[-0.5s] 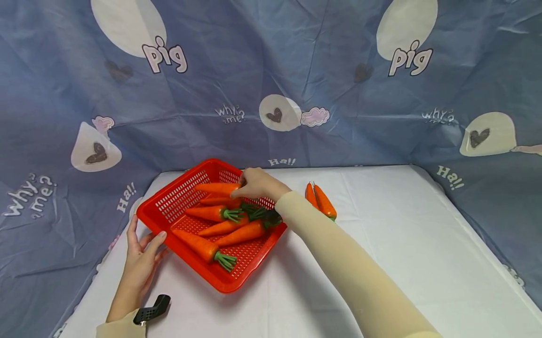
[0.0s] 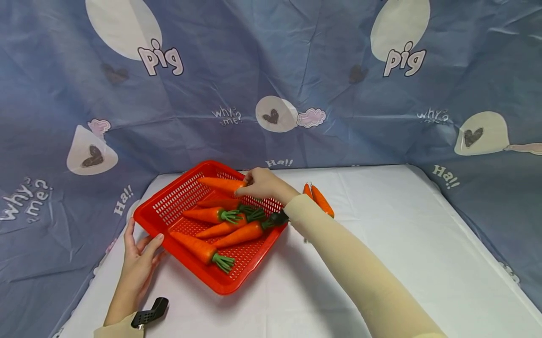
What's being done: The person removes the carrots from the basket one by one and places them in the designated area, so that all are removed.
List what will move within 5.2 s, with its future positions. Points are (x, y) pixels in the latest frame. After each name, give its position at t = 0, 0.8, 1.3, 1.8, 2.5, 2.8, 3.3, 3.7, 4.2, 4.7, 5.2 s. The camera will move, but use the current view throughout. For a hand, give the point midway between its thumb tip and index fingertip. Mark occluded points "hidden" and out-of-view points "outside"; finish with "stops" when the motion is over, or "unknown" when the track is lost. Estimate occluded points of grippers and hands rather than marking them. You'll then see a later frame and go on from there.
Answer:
orange carrot with green top: (227, 186) (243, 176) (257, 173) (271, 172) (298, 176) (310, 179) (327, 181) (336, 187) (345, 197) (347, 203) (343, 206)
right hand: (234, 192) (249, 183) (263, 182) (276, 180) (300, 186) (310, 188) (327, 191) (337, 196) (345, 208) (349, 214) (345, 217)

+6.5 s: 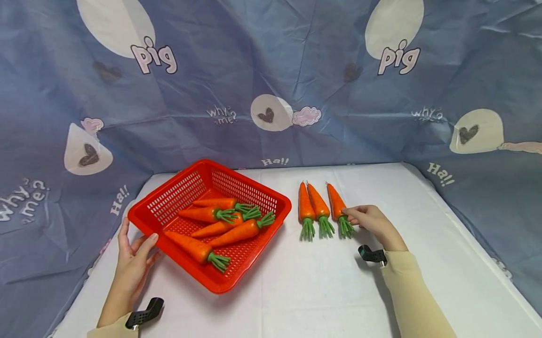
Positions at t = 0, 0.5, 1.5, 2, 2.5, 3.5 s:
orange carrot with green top: (337, 204) (333, 203) (326, 202) stops
right hand: (339, 212) (334, 212) (336, 195) (327, 180) (309, 175) (250, 201)

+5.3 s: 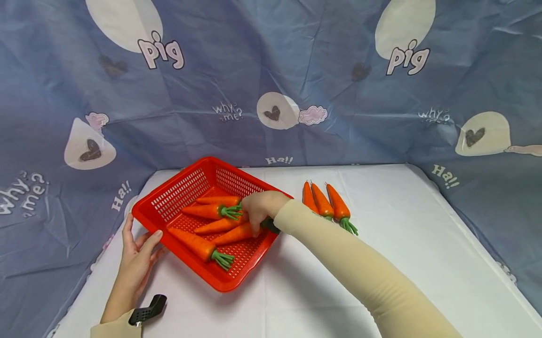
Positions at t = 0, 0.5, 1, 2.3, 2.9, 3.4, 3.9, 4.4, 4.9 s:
orange carrot with green top: (243, 232) (243, 232) (243, 232) (239, 229) (238, 219) (244, 212) (247, 209) (248, 204) (253, 200)

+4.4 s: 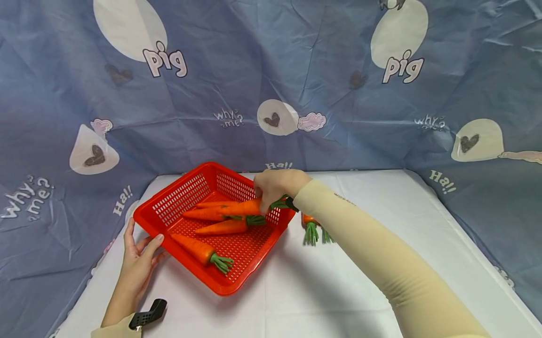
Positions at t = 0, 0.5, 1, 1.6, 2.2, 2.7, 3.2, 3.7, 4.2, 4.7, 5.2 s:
orange carrot with green top: (248, 207) (253, 204) (257, 200) (260, 196) (258, 197) (262, 194) (267, 191) (271, 189) (277, 187) (283, 188) (288, 188)
right hand: (256, 207) (259, 204) (263, 199) (265, 197) (264, 201) (266, 199) (270, 198) (274, 197) (279, 197) (284, 197) (290, 197)

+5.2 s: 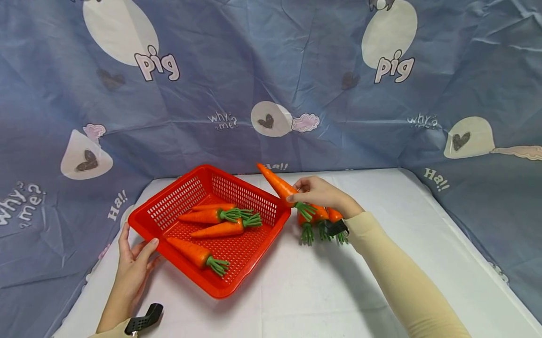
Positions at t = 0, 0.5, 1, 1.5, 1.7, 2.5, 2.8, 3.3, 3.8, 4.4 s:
orange carrot with green top: (283, 189) (289, 188) (298, 187) (308, 186) (313, 185) (330, 187) (337, 189) (344, 195) (348, 202) (347, 207)
right hand: (285, 198) (290, 197) (299, 196) (308, 196) (312, 196) (328, 197) (334, 199) (340, 205) (346, 212) (345, 214)

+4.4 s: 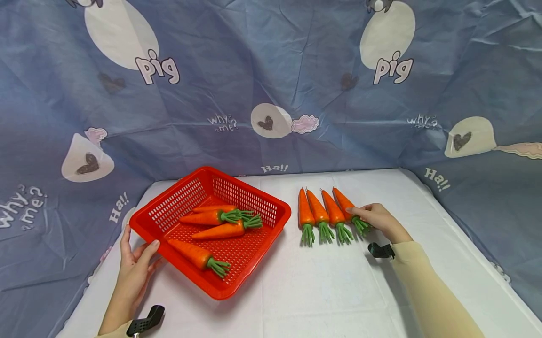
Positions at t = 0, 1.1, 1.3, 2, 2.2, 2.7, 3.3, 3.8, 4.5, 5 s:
right hand: (346, 214) (344, 217) (344, 216) (345, 214) (345, 213) (346, 208) (337, 192) (314, 182) (262, 189) (230, 206)

